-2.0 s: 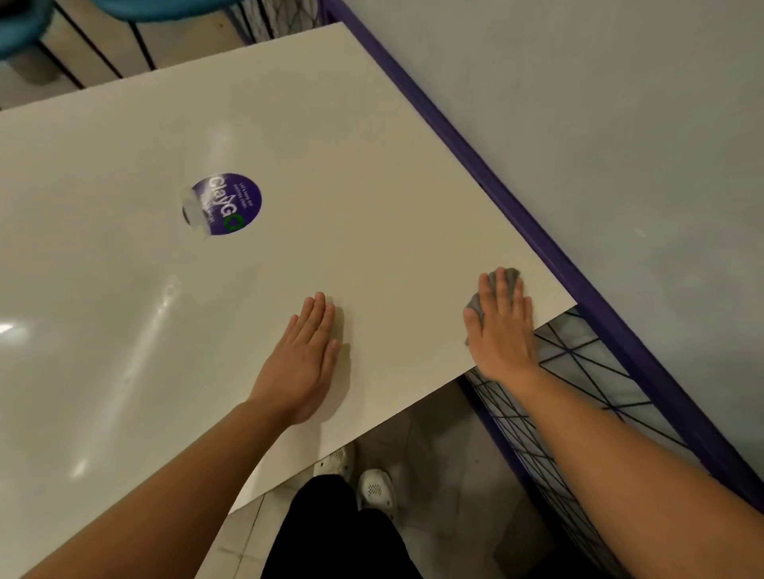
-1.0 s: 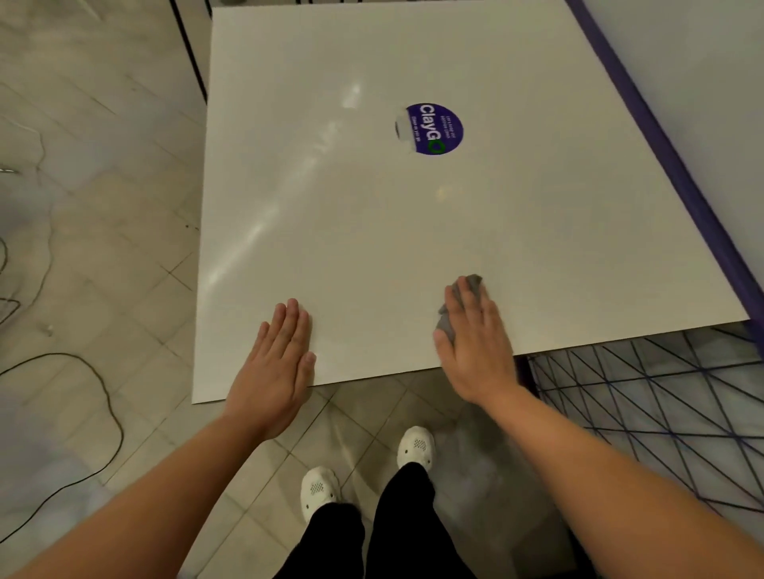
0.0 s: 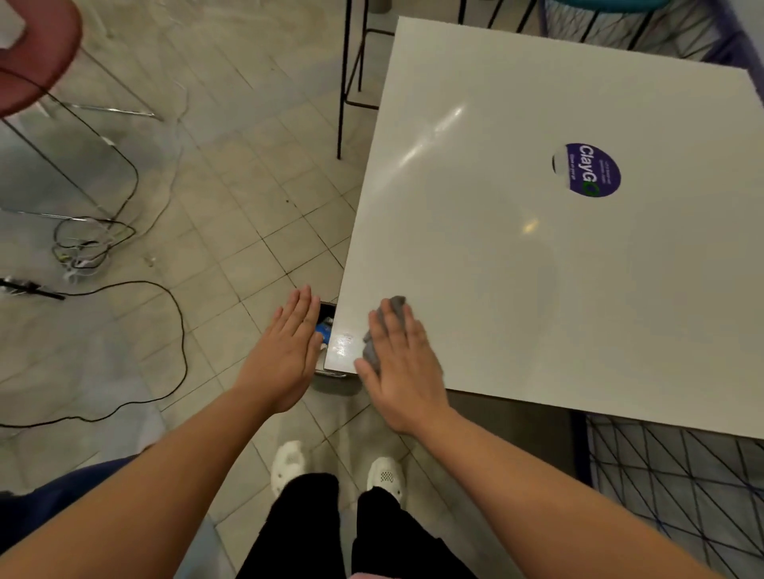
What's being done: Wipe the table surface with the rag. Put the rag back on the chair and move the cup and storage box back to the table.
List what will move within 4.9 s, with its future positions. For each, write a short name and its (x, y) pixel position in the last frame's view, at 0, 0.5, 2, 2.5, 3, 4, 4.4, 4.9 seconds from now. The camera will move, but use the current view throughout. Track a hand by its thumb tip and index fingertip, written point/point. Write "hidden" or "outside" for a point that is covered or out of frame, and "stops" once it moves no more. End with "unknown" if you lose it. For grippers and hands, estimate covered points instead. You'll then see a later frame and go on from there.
gray rag: (387, 330) (313, 274) outside outside outside outside stops
left hand: (320, 332)/(315, 293) (281, 253)/(297, 230) outside outside outside outside outside outside
right hand: (359, 356)/(376, 307) (300, 285)/(304, 247) outside outside outside outside outside outside

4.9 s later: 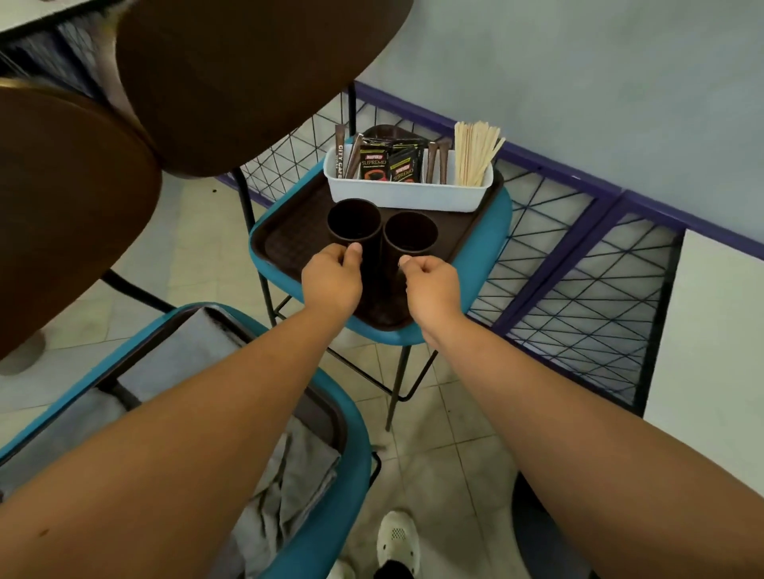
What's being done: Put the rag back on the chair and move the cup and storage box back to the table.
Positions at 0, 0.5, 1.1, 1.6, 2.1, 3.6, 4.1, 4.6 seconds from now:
dark brown mug: (355, 233) (469, 265) outside outside outside stops
dark brown mug: (409, 244) (575, 309) outside outside outside outside stops
left hand: (352, 240)/(359, 260) (472, 279)/(453, 314) outside outside outside (695, 336)/(649, 313) (404, 235)/(372, 205) (374, 198)/(340, 171)
right hand: (407, 256)/(397, 272) (589, 340)/(559, 352) outside outside outside outside (481, 280)/(507, 265) (441, 192)/(491, 187)

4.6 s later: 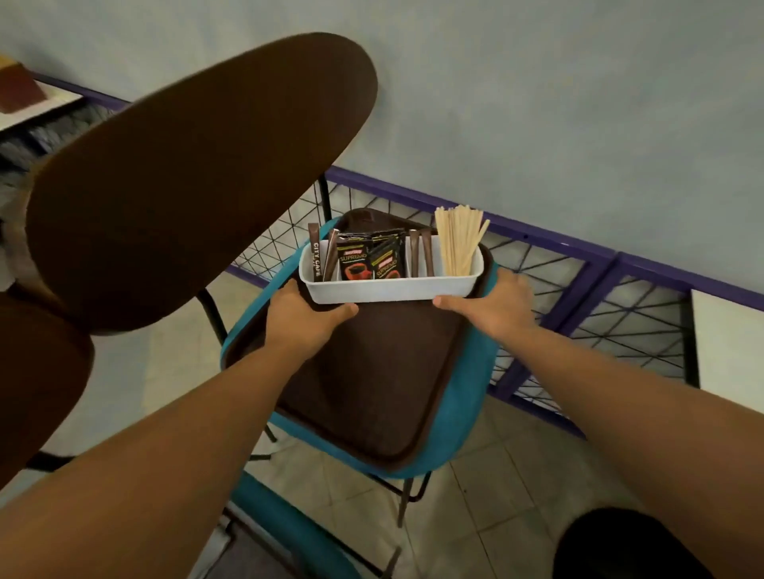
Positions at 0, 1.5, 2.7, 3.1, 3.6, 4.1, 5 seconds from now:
white storage box with sachets and stirrers: (392, 272) (705, 451) outside outside outside outside outside

